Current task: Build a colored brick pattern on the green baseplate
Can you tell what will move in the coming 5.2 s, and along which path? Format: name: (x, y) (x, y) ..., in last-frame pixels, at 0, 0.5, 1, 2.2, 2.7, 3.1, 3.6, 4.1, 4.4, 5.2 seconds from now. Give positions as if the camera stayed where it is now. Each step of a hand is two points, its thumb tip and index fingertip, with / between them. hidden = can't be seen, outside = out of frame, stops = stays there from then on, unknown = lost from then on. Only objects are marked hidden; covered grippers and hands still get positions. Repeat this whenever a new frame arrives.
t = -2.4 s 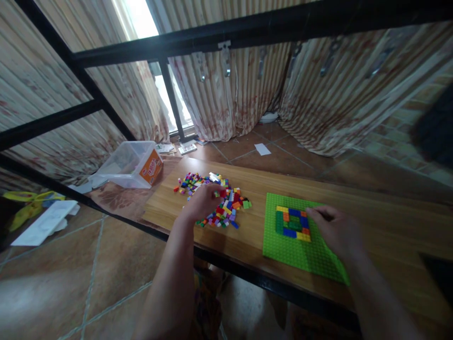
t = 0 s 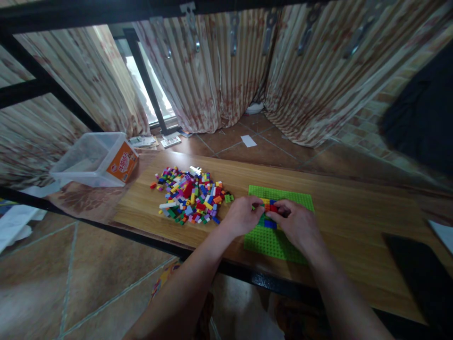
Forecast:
left hand: (263, 208)/(265, 207) (262, 208)/(264, 207) (263, 209)/(263, 208) (261, 213)/(262, 214) (274, 217)/(273, 211) (268, 219)/(275, 210) (267, 221)/(274, 210) (270, 222)/(275, 214) stops
right hand: (269, 211)/(273, 208) (276, 207)/(278, 212) (272, 207)/(276, 214) (277, 208)/(282, 216) (279, 208)/(283, 217) (279, 209)/(283, 216) (278, 210)/(282, 216) (281, 209)/(283, 216) (281, 208)/(284, 217) (282, 207)/(281, 207)

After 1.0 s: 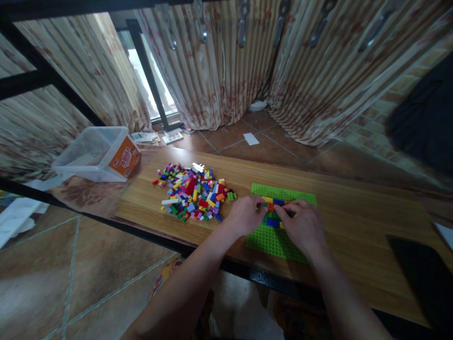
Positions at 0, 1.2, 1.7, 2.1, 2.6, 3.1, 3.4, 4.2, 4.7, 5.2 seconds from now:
left hand: (266, 208)/(266, 207) (264, 212)/(265, 212) (277, 216)/(276, 210) (271, 218)/(278, 209) (270, 219)/(278, 209) (273, 221)/(278, 213) (273, 219)/(278, 211) (273, 220)/(279, 213) (271, 223)/(280, 211) (271, 223)/(280, 210)
right hand: (275, 206)/(279, 213) (280, 207)/(285, 215) (282, 207)/(286, 216) (282, 208)/(286, 215) (281, 209)/(285, 215) (284, 208)/(287, 215) (285, 207)/(287, 216) (286, 206)/(284, 206) (286, 209)/(283, 205) (285, 209)/(282, 205)

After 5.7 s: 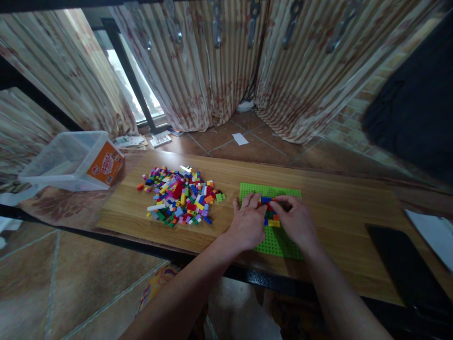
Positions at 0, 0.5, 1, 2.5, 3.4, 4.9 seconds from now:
lime green brick: (219, 197) (219, 197) hidden hidden hidden (262, 204)
left hand: (260, 223)/(267, 210) (263, 228)/(268, 211) (221, 202)/(224, 189) (261, 209)/(264, 205) (260, 207)/(265, 202) (256, 208)/(265, 202)
right hand: (273, 201)/(274, 202) (269, 203)/(272, 207) (269, 202)/(271, 207) (272, 201)/(269, 202) (269, 203)/(266, 205) (269, 203)/(265, 202)

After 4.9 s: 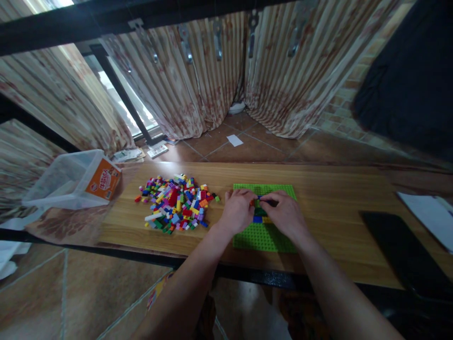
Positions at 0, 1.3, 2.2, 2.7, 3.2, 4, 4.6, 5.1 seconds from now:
left hand: (251, 207)/(259, 201) (251, 207)/(255, 202) (254, 206)/(257, 202) (249, 207)/(255, 204) (250, 206)/(255, 206) (253, 203)/(251, 197) (252, 204)/(254, 198) (269, 218)/(259, 208)
right hand: (263, 201)/(259, 201) (259, 205)/(257, 200) (259, 205)/(255, 200) (259, 205)/(256, 202) (260, 206)/(256, 205) (266, 206)/(262, 203) (265, 206)/(262, 204) (277, 201)/(278, 200)

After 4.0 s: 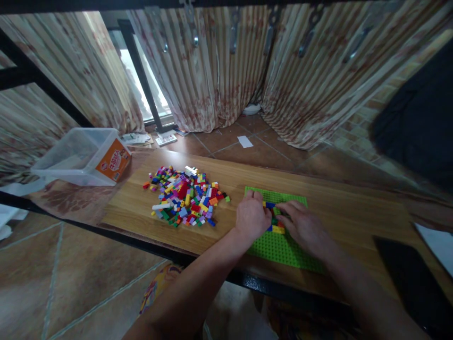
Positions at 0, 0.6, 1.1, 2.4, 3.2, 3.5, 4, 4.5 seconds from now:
lime green brick: (277, 212) (275, 211) hidden (270, 207) (269, 210) (269, 209) (268, 209) hidden
left hand: (263, 208)/(263, 202) (262, 209)/(265, 203) (281, 227)/(270, 215) (256, 215)/(254, 199) (254, 214)/(253, 201) (256, 215)/(256, 204) (256, 217)/(257, 208) (265, 225)/(267, 211)
right hand: (278, 214)/(273, 210) (277, 214)/(273, 212) (291, 211)/(290, 210) (273, 211)/(271, 207) (268, 213)/(267, 208) (270, 212)/(267, 209) (268, 213)/(270, 217) (277, 207)/(279, 209)

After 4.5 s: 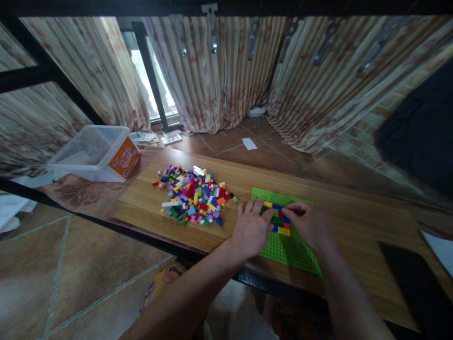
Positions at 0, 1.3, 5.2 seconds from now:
left hand: (272, 226)/(274, 213) (272, 227)/(275, 216) (201, 200)/(201, 191)
right hand: (284, 209)/(285, 211) (278, 211)/(279, 213) (244, 209)/(244, 201)

